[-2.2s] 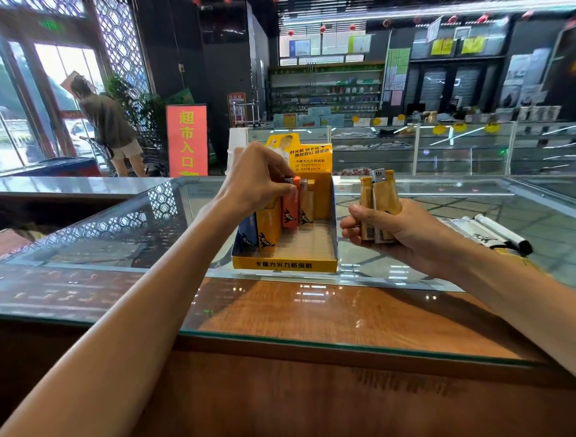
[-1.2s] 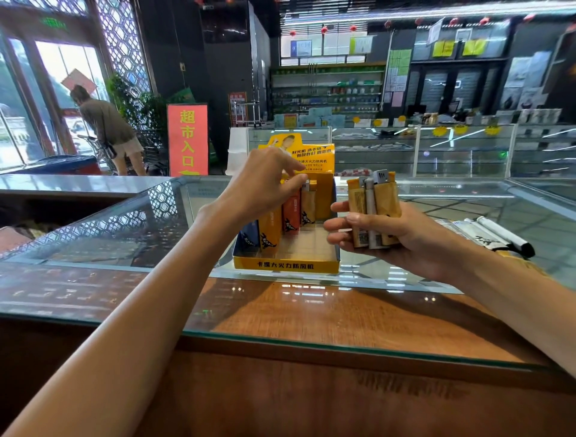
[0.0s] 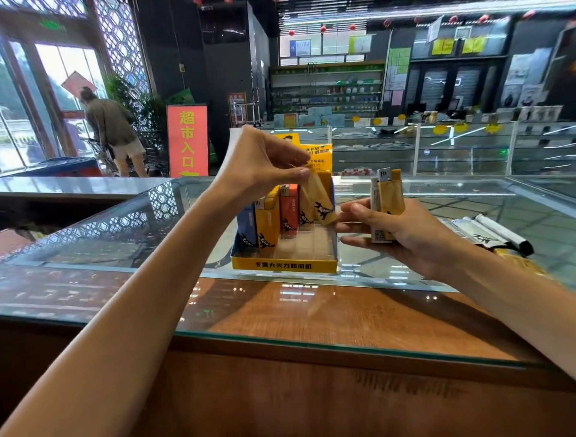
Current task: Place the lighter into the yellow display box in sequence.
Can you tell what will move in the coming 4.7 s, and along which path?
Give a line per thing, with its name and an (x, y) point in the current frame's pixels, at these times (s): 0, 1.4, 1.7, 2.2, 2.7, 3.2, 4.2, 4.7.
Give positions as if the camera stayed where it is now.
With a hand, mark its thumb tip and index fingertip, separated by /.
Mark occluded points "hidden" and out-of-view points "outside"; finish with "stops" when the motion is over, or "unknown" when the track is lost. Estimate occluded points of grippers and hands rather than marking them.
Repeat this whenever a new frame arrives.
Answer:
gold lighter: (318, 196) hidden hidden (307, 209) hidden hidden hidden hidden
gold lighter: (392, 197) (372, 208) (367, 206) (353, 183) (307, 199) (306, 206) (310, 213) (310, 213)
silver lighter: (378, 212) hidden hidden (374, 215) (370, 213) (363, 213) (356, 220) (325, 187)
left hand: (310, 175)/(307, 152) (385, 184)/(353, 184) (371, 187)/(345, 183) (336, 177)/(328, 163) (311, 183)/(307, 165) (310, 186)/(311, 170) (365, 184)/(353, 181) (331, 166)/(331, 163)
right hand: (354, 209)/(341, 211) (338, 220)/(354, 230) (332, 224)/(350, 230) (340, 213)/(348, 221) (358, 202)/(353, 206) (354, 203)/(338, 204) (345, 217)/(340, 205) (349, 244)/(343, 239)

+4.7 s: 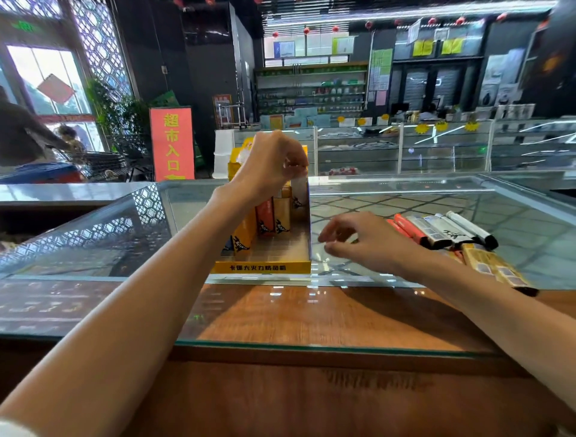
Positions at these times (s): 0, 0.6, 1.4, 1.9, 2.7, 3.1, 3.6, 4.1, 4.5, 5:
silver lighter: (299, 187) (299, 207) stops
gold lighter: hidden hidden hidden hidden (320, 209) (305, 203) (291, 189) (268, 203) (270, 209) (269, 220)
yellow lighter: hidden hidden hidden hidden (340, 212) (331, 217) (324, 210) (338, 220) (331, 224) (326, 236)
red lighter: hidden hidden hidden hidden (352, 179) (349, 186) (355, 188) (363, 192) (358, 197) (349, 207)
left hand: (304, 167)/(304, 163) (309, 177)/(306, 181) (385, 265)/(383, 258) (386, 317)/(387, 309) (320, 195)/(320, 178) (303, 193)/(311, 176) (303, 176)/(290, 159) (287, 191)/(281, 176) (287, 200)/(285, 185) (296, 190)/(295, 179)
right hand: (324, 243)/(317, 239) (332, 297)/(320, 278) (449, 238)/(500, 288) (429, 286)/(466, 282) (316, 211)/(309, 202) (317, 208)/(307, 219) (311, 204)/(320, 203) (318, 208)/(329, 206) (316, 218)/(323, 212) (306, 232)/(319, 230)

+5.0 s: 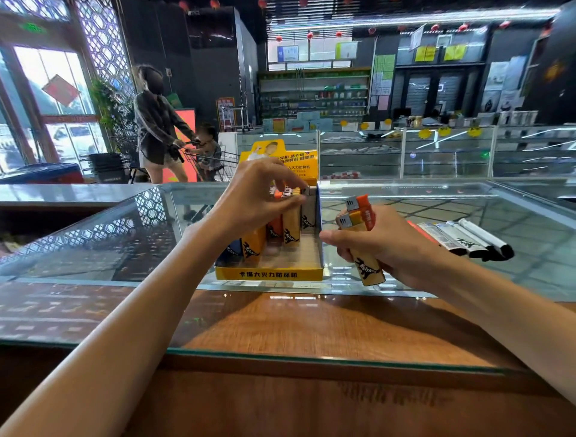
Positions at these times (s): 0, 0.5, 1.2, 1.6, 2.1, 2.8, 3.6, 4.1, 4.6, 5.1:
yellow lighter: (361, 250) (348, 253) (250, 232) (252, 244) stops
red lighter: (364, 214) (355, 215) (360, 235) (359, 237) (355, 236) (267, 208) (272, 220) (273, 234) stops
gold lighter: hidden hidden (365, 275) (364, 279) (358, 279) (341, 245) (343, 243) (338, 247) (288, 226) (292, 228)
left hand: (308, 195)/(307, 184) (339, 226)/(339, 213) (297, 206)/(292, 197) (298, 206)/(294, 194) (343, 211)/(346, 191) (277, 187)/(277, 178) (280, 196)/(279, 190) (336, 219)/(338, 204) (295, 206)/(300, 193) (296, 209)/(302, 195)
right hand: (321, 239)/(333, 238) (325, 226)/(322, 247) (323, 232)/(337, 234) (320, 244)/(338, 239) (314, 241)/(325, 238) (332, 219)/(306, 218) (334, 224)/(325, 223) (325, 243)/(316, 229) (336, 221)/(332, 212) (396, 212)/(398, 212)

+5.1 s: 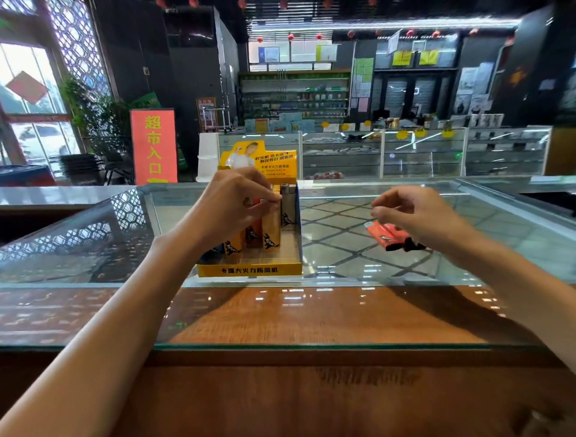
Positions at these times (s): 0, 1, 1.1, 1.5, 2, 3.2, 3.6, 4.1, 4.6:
silver lighter: hidden hidden hidden (351, 190) (299, 208) (285, 192) (288, 206) stops
silver lighter: hidden hidden hidden hidden hidden (335, 189) (331, 195) (328, 199) (317, 205)
silver lighter: hidden hidden hidden (382, 218) (332, 240) (356, 226) (353, 229) (352, 232) (346, 236)
silver lighter: hidden hidden hidden (368, 183) (318, 204) (355, 191) (352, 194) (352, 196) (345, 199)
left hand: (276, 206)/(281, 193) (303, 223)/(314, 214) (304, 222)/(315, 211) (305, 195)/(312, 181) (300, 202)/(301, 187) (288, 164)/(290, 147) (292, 182)/(292, 175) (287, 171)/(288, 166) (310, 191)/(309, 174)
right hand: (369, 208)/(371, 208) (429, 239)/(446, 242) (430, 237)/(447, 239) (355, 215)/(351, 211) (304, 239)/(300, 236) (326, 209)/(333, 206) (323, 215)/(329, 212) (320, 218)/(318, 219) (315, 225)/(306, 218)

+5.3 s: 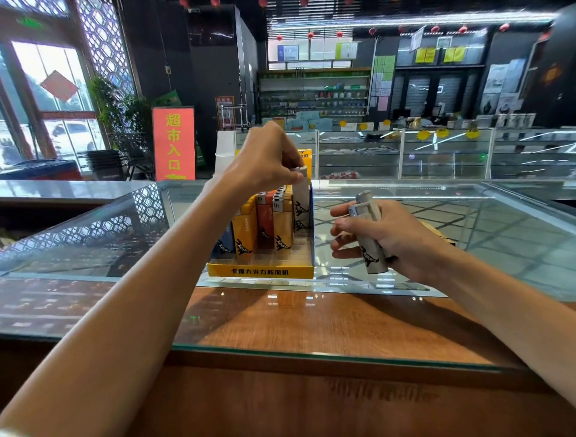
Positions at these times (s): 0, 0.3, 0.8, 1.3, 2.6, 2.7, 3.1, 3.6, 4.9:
silver lighter: (301, 196) (302, 214) (303, 216) (302, 224) hidden hidden hidden hidden hidden
silver lighter: (369, 239) (373, 239) (351, 233) (345, 230) (303, 211) (303, 212) (303, 216) (302, 217) hidden
silver lighter: (369, 204) (370, 204) (373, 226) (370, 225) (364, 225) (362, 225) (361, 225) (351, 227) (302, 220)
left hand: (305, 172)/(302, 159) (310, 196)/(308, 181) (313, 192)/(306, 184) (334, 207)/(333, 192) (308, 188)/(301, 178) (307, 189)/(304, 178) (308, 195)/(304, 187) (332, 181)/(328, 179) (315, 184)/(308, 185)
right hand: (335, 222)/(329, 217) (334, 216)/(353, 229) (342, 214)/(319, 215) (341, 208)/(313, 211) (346, 208)/(334, 212) (344, 209)/(328, 212) (345, 211)/(327, 214) (341, 219)/(322, 221) (397, 218)/(435, 249)

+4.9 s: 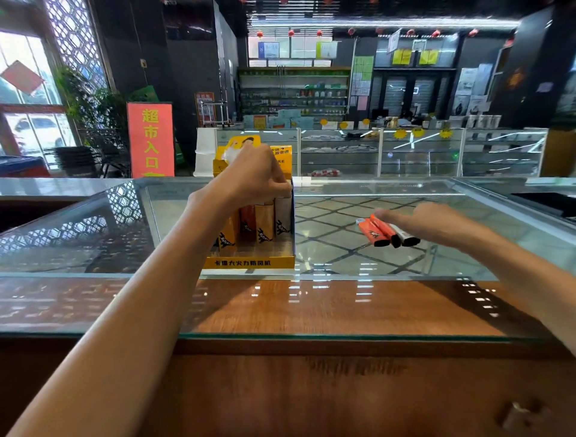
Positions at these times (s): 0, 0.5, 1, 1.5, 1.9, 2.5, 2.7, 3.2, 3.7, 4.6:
red lighter: hidden hidden (325, 198) (317, 203) (236, 179) (244, 212) (244, 213) (244, 217) (244, 217) hidden
red lighter: (372, 232) (369, 223) (321, 214) (315, 227) (319, 225) (315, 224) (313, 224) (311, 218) (274, 203) (245, 220)
red lighter: hidden hidden (346, 191) (337, 199) (342, 204) (340, 204) (339, 204) (341, 199) (347, 199) (348, 199)
silver lighter: hidden hidden (346, 241) (344, 249) (347, 252) (343, 253) (341, 253) (336, 250) (340, 248) (341, 248)
left hand: (294, 178)/(287, 180) (291, 183)/(289, 180) (300, 171)/(303, 158) (307, 189)/(307, 180) (227, 162)/(229, 151) (253, 189)/(251, 178) (254, 191)/(251, 176) (266, 175)/(263, 171) (261, 184)/(264, 162) (251, 201)/(251, 186)
right hand: (371, 209)/(406, 239) (373, 239)/(388, 235) (315, 229)/(313, 218) (308, 240)/(304, 226) (313, 236)/(310, 228) (311, 236)/(306, 227) (310, 235)/(306, 228) (310, 230)/(301, 220) (314, 215)/(307, 221) (315, 218)/(314, 222)

